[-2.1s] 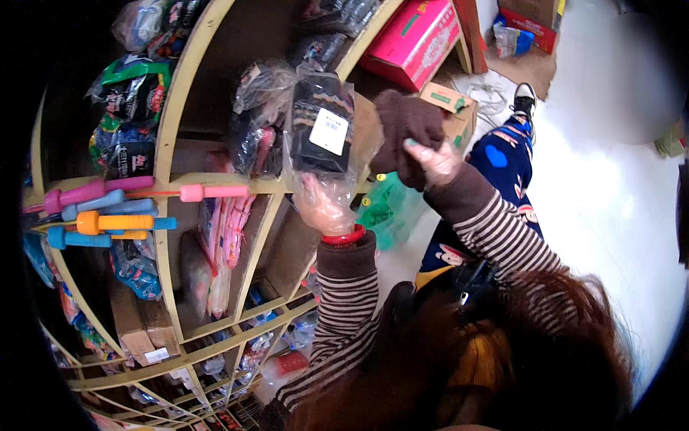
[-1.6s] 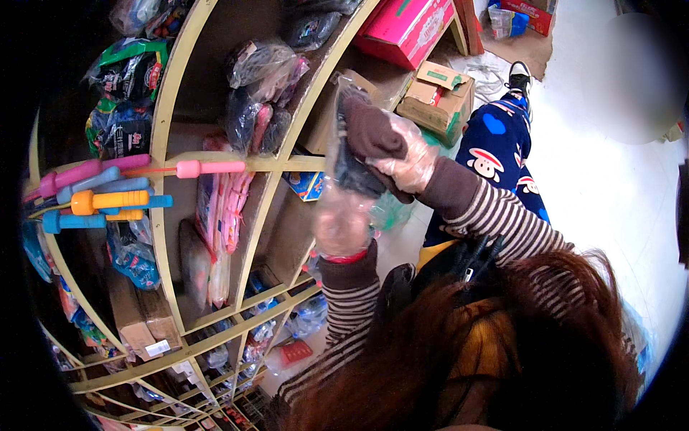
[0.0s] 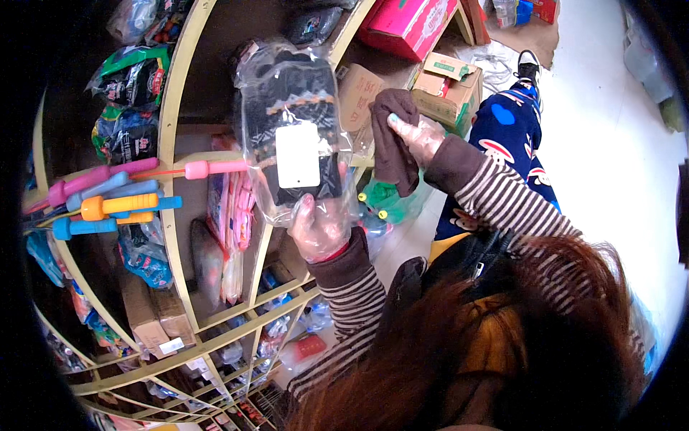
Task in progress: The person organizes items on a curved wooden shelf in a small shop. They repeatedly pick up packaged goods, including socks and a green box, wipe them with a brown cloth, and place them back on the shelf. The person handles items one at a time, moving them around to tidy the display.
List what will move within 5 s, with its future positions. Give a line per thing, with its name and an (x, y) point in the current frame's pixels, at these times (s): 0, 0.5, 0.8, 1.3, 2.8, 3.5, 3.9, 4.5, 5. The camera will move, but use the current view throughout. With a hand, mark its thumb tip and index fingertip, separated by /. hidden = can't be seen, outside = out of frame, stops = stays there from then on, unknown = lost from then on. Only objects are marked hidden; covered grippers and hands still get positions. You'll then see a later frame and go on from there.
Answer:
brown cloth: (394, 140) (367, 140) (357, 172) (355, 180) (409, 106) (421, 117) (414, 121) stops
black patterned knitwear packet with white label: (293, 135) (332, 98) (321, 112) (313, 117) (239, 115) (241, 128) stops
left hand: (308, 198)/(301, 162) (338, 178)/(318, 152) (318, 186)/(329, 158) (385, 196)/(362, 157) (218, 127)/(225, 114) (265, 115)/(232, 90) (276, 97)/(262, 70) (276, 65)/(268, 64) (308, 30)/(301, 32)
right hand: (388, 120)/(379, 117) (364, 182)/(347, 125) (380, 187)/(340, 163) (376, 195)/(336, 167) (403, 109)/(393, 93) (413, 119)/(406, 106) (410, 122)/(403, 108) (398, 125)/(389, 113) (402, 115)/(391, 108)

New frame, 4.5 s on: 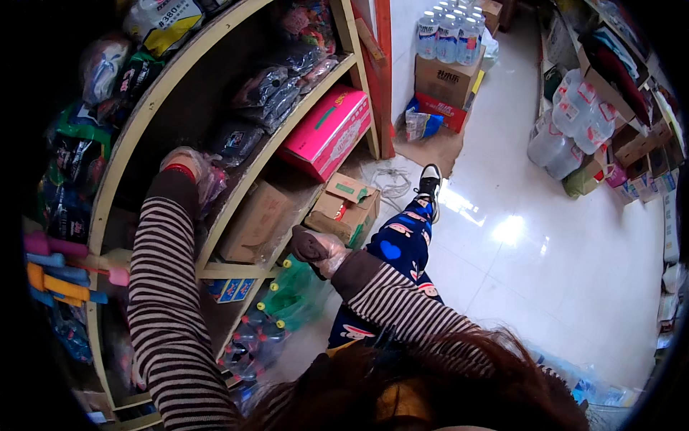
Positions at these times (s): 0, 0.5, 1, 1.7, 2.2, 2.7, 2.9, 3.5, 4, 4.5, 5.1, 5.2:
brown cloth: (308, 246) (313, 243) (310, 249) (329, 230) (277, 266) (307, 244) (314, 250) (320, 236) (268, 277) (263, 279) (331, 217) (328, 219)
gray knitwear packet: (237, 141) (237, 141) (246, 127) (268, 224) (246, 269) (245, 284) (241, 268) (280, 256) (241, 256) (210, 247) (243, 136) (235, 131)
left hand: (206, 168)/(200, 162) (241, 141)/(235, 139) (242, 146)/(234, 145) (228, 241)/(231, 235) (257, 277)/(259, 255) (211, 305)/(224, 269) (199, 291)/(215, 263) (285, 290)/(244, 254) (255, 272)/(256, 252) (231, 268)/(228, 249) (224, 139)/(212, 128) (224, 137)/(218, 125)
right hand: (301, 249)/(295, 237) (306, 239)/(297, 230) (311, 235)/(301, 238) (322, 247)/(319, 210) (278, 306)/(266, 257) (300, 250)/(295, 225) (313, 249)/(300, 226) (297, 271)/(289, 248) (274, 294)/(259, 255) (285, 293)/(256, 273) (336, 207)/(326, 196) (326, 221)/(323, 202)

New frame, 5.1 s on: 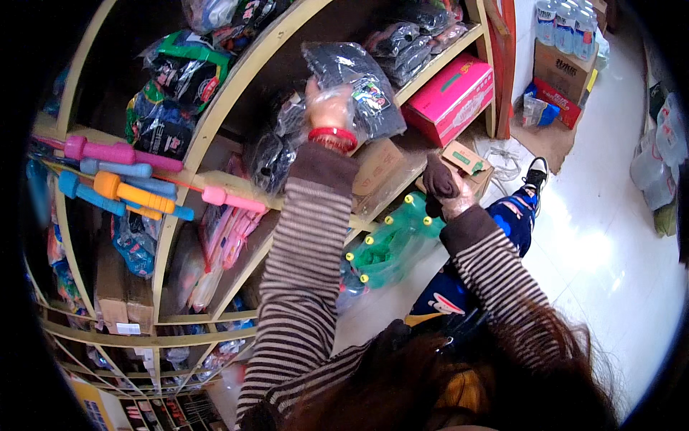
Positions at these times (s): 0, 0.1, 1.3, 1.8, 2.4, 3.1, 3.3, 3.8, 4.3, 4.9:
black patterned knitwear packet with white label: (271, 162) (271, 162) (271, 162) (248, 163) (290, 82) (342, 76) (361, 77) (359, 82) stops
left hand: (335, 89)/(322, 78) (333, 89)/(327, 77) (291, 155)/(260, 125) (236, 157)/(229, 148) (310, 116)/(317, 99) (371, 102)/(364, 74) (376, 106)/(357, 61) (338, 123)/(325, 106) (380, 104)/(355, 72) (358, 114)/(332, 77)
right hand: (444, 173)/(436, 161) (433, 186)/(431, 166) (435, 197)/(437, 170) unknown

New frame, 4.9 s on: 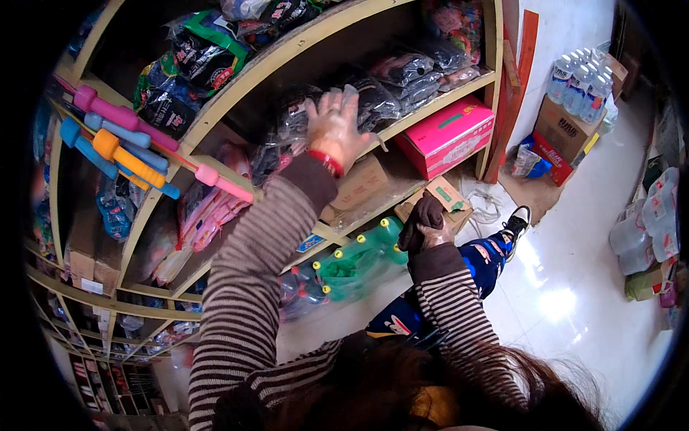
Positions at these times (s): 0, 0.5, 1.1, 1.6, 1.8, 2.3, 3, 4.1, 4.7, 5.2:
brown cloth: (421, 219) (422, 221) (420, 222) (412, 220) (414, 218) (415, 215) (410, 214) (391, 231) (386, 237) (347, 215)
black knitwear packet with pink stripes: (403, 68) (403, 68) (403, 68) (404, 67) (391, 65) (406, 68) (351, 51) (349, 209) (314, 200) (344, 257)
left hand: (361, 133)/(347, 91) (288, 158)/(262, 145) (397, 97)/(386, 67) (404, 77)/(387, 63) (387, 67)/(380, 61) (405, 79)/(380, 69) (359, 60)/(347, 51) (331, 262)/(337, 235) (330, 254)/(315, 218) (352, 278)/(347, 241)
right hand: (418, 223)/(424, 205) (420, 219)/(425, 202) (420, 217)/(424, 201) (409, 216)/(411, 202) (411, 215)/(413, 201) (412, 210)/(414, 197) (407, 210)/(406, 201) (379, 255)/(389, 216) (370, 249)/(371, 217) (346, 238)/(346, 197)

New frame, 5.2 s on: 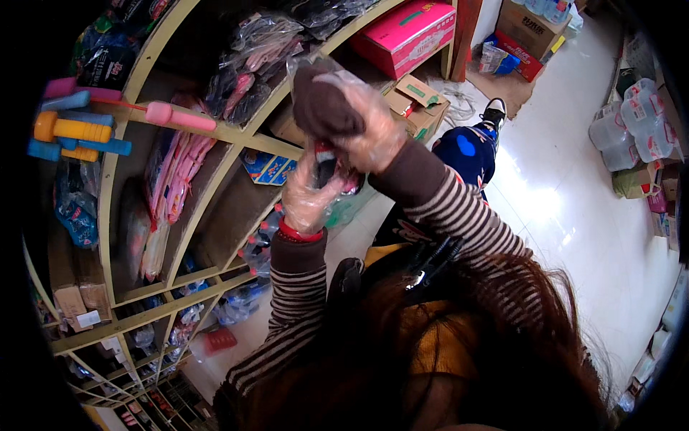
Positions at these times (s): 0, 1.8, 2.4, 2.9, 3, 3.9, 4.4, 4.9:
brown cloth: (326, 102) (419, 127) (404, 136) (401, 102) (376, 114) (361, 128) (356, 136) (356, 137)
black knitwear packet with pink stripes: (332, 156) (379, 122) (357, 132) (326, 93) (354, 88) (323, 102) (317, 129) (317, 128)
left hand: (346, 178)/(330, 140) (288, 209)/(269, 157) (293, 172)/(278, 148) (346, 129)/(310, 106) (355, 133)/(330, 108) (365, 154)/(351, 127) (344, 161)/(338, 137) (359, 166)/(340, 126)
right hand: (330, 131)/(322, 80) (373, 141)/(379, 107) (366, 150)/(370, 105) (380, 132)/(392, 81) (366, 142)/(366, 92) (359, 153)/(359, 107) (361, 160)/(352, 109) (361, 165)/(353, 113)

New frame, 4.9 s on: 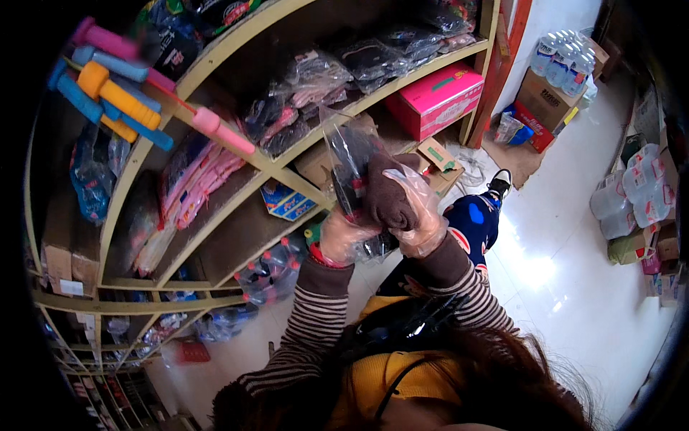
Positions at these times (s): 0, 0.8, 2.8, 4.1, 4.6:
brown cloth: (391, 194) (391, 189) (430, 170) (423, 164) (441, 170)
black knitwear packet with pink stripes: (353, 178) (331, 157) (367, 61) hidden (389, 58)
dark gray knitwear packet: (415, 42) (415, 42) (415, 42) (419, 38) (430, 138)
left hand: (385, 220)/(374, 180) (356, 188)/(350, 160) (342, 52)/(337, 36) (396, 37)/(395, 33) (402, 177)/(407, 150)
right hand: (389, 220)/(393, 172) (392, 217)/(391, 171) (425, 172)/(430, 153) (423, 161)/(426, 151) (433, 168)/(426, 149)

